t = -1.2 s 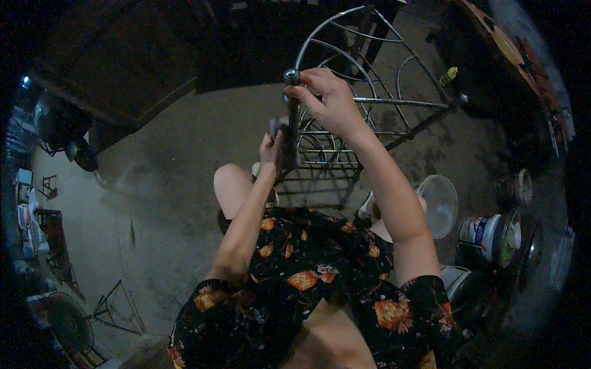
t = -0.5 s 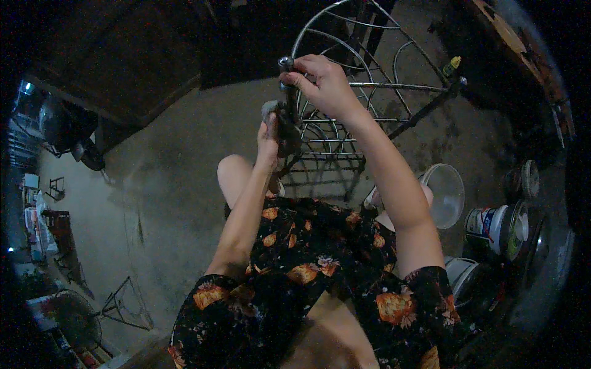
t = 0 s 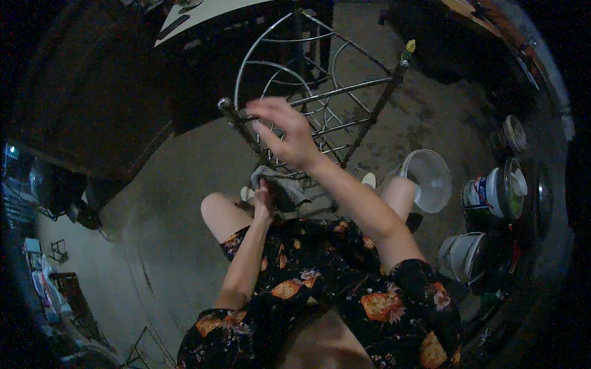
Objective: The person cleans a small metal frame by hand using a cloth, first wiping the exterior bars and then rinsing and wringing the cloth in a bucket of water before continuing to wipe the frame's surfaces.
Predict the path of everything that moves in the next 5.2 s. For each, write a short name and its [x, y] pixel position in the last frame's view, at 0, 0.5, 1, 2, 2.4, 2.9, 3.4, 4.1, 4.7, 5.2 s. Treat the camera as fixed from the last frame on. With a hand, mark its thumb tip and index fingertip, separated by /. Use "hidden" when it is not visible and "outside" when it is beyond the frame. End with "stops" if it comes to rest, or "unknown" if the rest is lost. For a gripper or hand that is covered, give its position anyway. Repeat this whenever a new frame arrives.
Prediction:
grey cleaning cloth: [280, 188] [345, 152] [295, 104] [364, 76] [287, 98] [288, 101] [360, 145] [356, 146] [322, 161] [320, 145]
chrome metal corner rack: [312, 97] [311, 96] [304, 92] [300, 103] [304, 96] [307, 93] [300, 101] [295, 101] stops
left hand: [263, 180]/[267, 173] [289, 159]/[278, 142] [231, 107]/[229, 103] [236, 110]/[233, 101] [229, 109]/[226, 101] [233, 109]/[229, 102] [220, 104]/[218, 95] [336, 187]/[331, 159] [265, 131]/[288, 128] [252, 136]/[267, 128]
right hand: [258, 131]/[253, 114] [350, 148]/[352, 141] [288, 117]/[277, 100] [362, 101]/[358, 78] [302, 114]/[289, 103] [282, 118]/[273, 100] [397, 127]/[375, 119] [392, 139]/[366, 133] [363, 155]/[351, 152] [369, 152]/[360, 145]

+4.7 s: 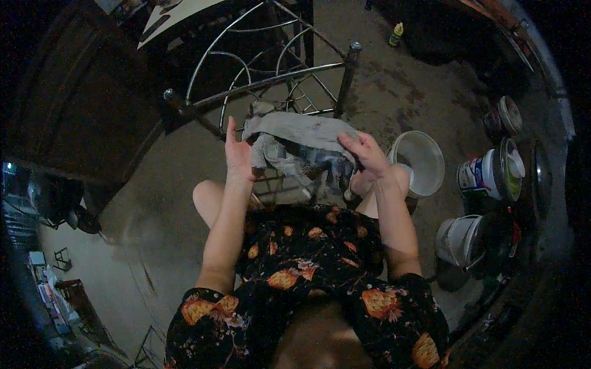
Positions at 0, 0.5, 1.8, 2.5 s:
grey cleaning cloth: [300, 146] [297, 130] [268, 132] [322, 135]
left hand: [242, 120]/[265, 115] [228, 126]/[244, 117] [251, 130]/[236, 90] [255, 134]/[250, 126]
right hand: [341, 136]/[331, 135] [348, 133]/[339, 127] [306, 156]/[304, 134] [367, 133]/[365, 122]

